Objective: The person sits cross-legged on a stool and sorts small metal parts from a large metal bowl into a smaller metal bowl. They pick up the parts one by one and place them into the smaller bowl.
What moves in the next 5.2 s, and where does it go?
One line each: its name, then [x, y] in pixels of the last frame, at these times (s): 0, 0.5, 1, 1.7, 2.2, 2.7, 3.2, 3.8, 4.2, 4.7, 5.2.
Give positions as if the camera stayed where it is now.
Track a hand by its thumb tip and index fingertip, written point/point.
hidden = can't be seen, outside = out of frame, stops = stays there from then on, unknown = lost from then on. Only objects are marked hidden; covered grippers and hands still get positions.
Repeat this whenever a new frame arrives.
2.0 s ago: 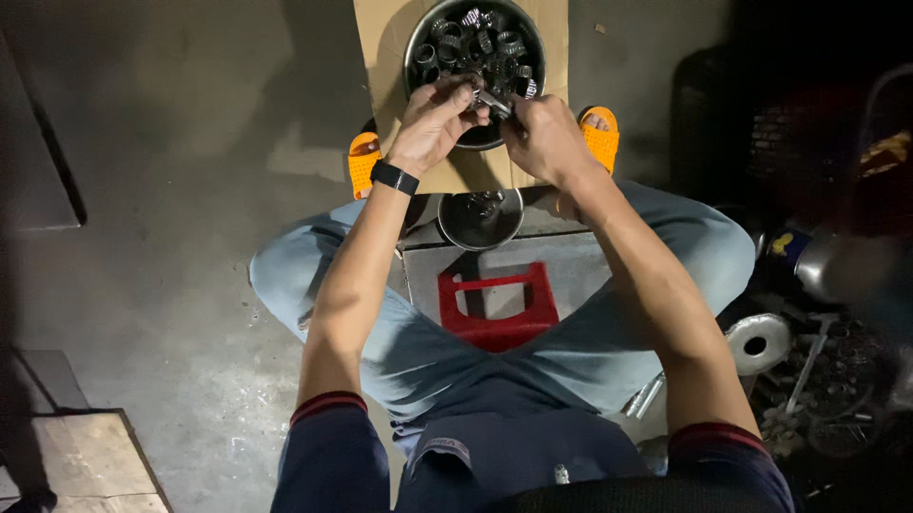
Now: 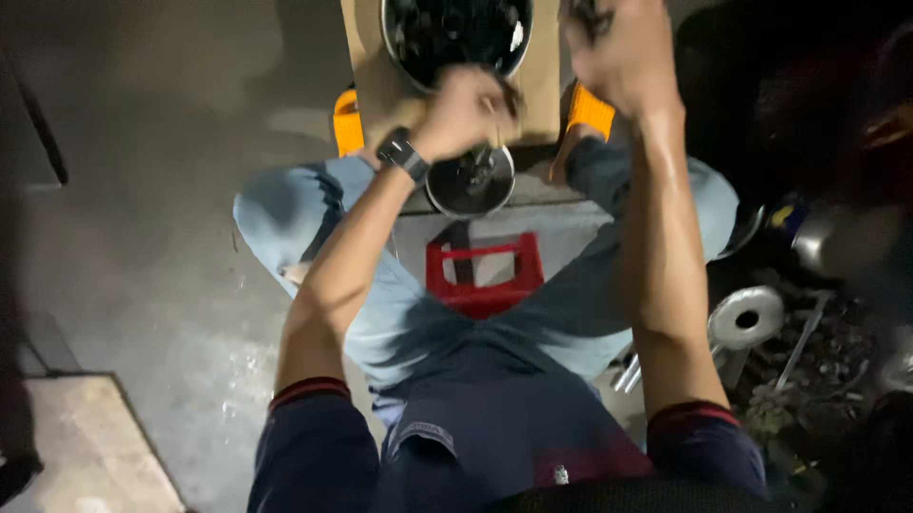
metal pliers: [588, 14] [600, 12] [613, 10] [537, 13] [486, 46] stops
left hand: [508, 121]/[496, 118] [481, 204]/[478, 207] [466, 88]/[472, 76] [463, 25]/[461, 15] [452, 49]/[442, 2] [458, 47]/[453, 4] [447, 37]/[456, 28] [450, 39]/[456, 27] [448, 35]/[464, 15] stops

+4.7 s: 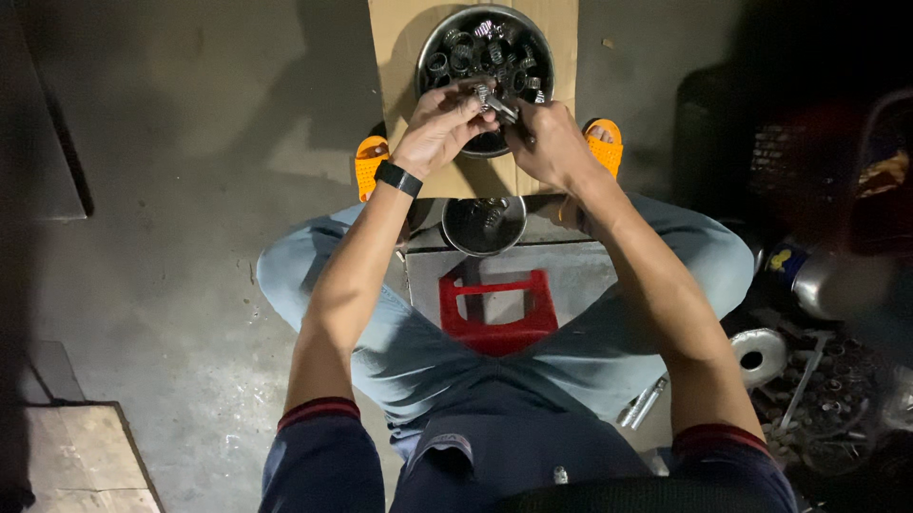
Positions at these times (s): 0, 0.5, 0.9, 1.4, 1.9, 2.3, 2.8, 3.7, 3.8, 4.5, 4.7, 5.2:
small metal needle bearing cage: [482, 94] [481, 93] [480, 91] [481, 94] [477, 108] [486, 114] [485, 104] stops
left hand: [479, 106]/[491, 83] [478, 103]/[486, 86] [480, 103]/[485, 92] [480, 106]/[484, 98] [474, 116]/[483, 109] [478, 118]/[489, 103] [478, 110]/[488, 96] stops
right hand: [516, 131]/[516, 140] [516, 132]/[513, 134] [520, 132]/[521, 139] [519, 129]/[517, 130] [513, 141]/[520, 139] [517, 145]/[528, 157] [515, 136]/[523, 144] [517, 141]/[524, 143] [516, 141]/[528, 149] [520, 138]/[524, 150] [517, 137]/[524, 142] [520, 137]/[525, 141]

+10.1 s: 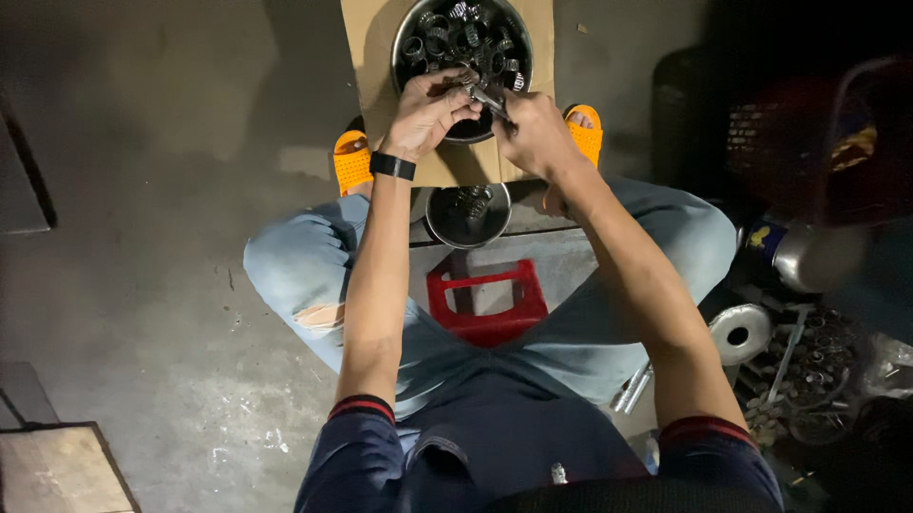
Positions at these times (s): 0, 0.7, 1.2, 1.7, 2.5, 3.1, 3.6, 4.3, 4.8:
metal pliers: [494, 105] [496, 106] [536, 80] [588, 49] [597, 44] [591, 46] [593, 50] [594, 54] [573, 52]
small metal needle bearing cage: [469, 87] [470, 86] [464, 58] [463, 67] [466, 42] hidden hidden hidden hidden
left hand: [466, 97]/[473, 74] [465, 92]/[472, 75] [467, 63]/[466, 46] [464, 50]/[462, 39] [457, 49]/[454, 27] [462, 86]/[463, 57] [507, 228]/[507, 236] [475, 137]/[476, 117] [450, 87]/[470, 62]
right hand: [502, 122]/[502, 120] [501, 120]/[505, 127] [550, 105]/[559, 127] [580, 71]/[611, 97] [582, 66]/[595, 85] [579, 68]/[605, 92] [596, 93]/[609, 98] [574, 65]/[611, 79] [561, 71]/[578, 82]

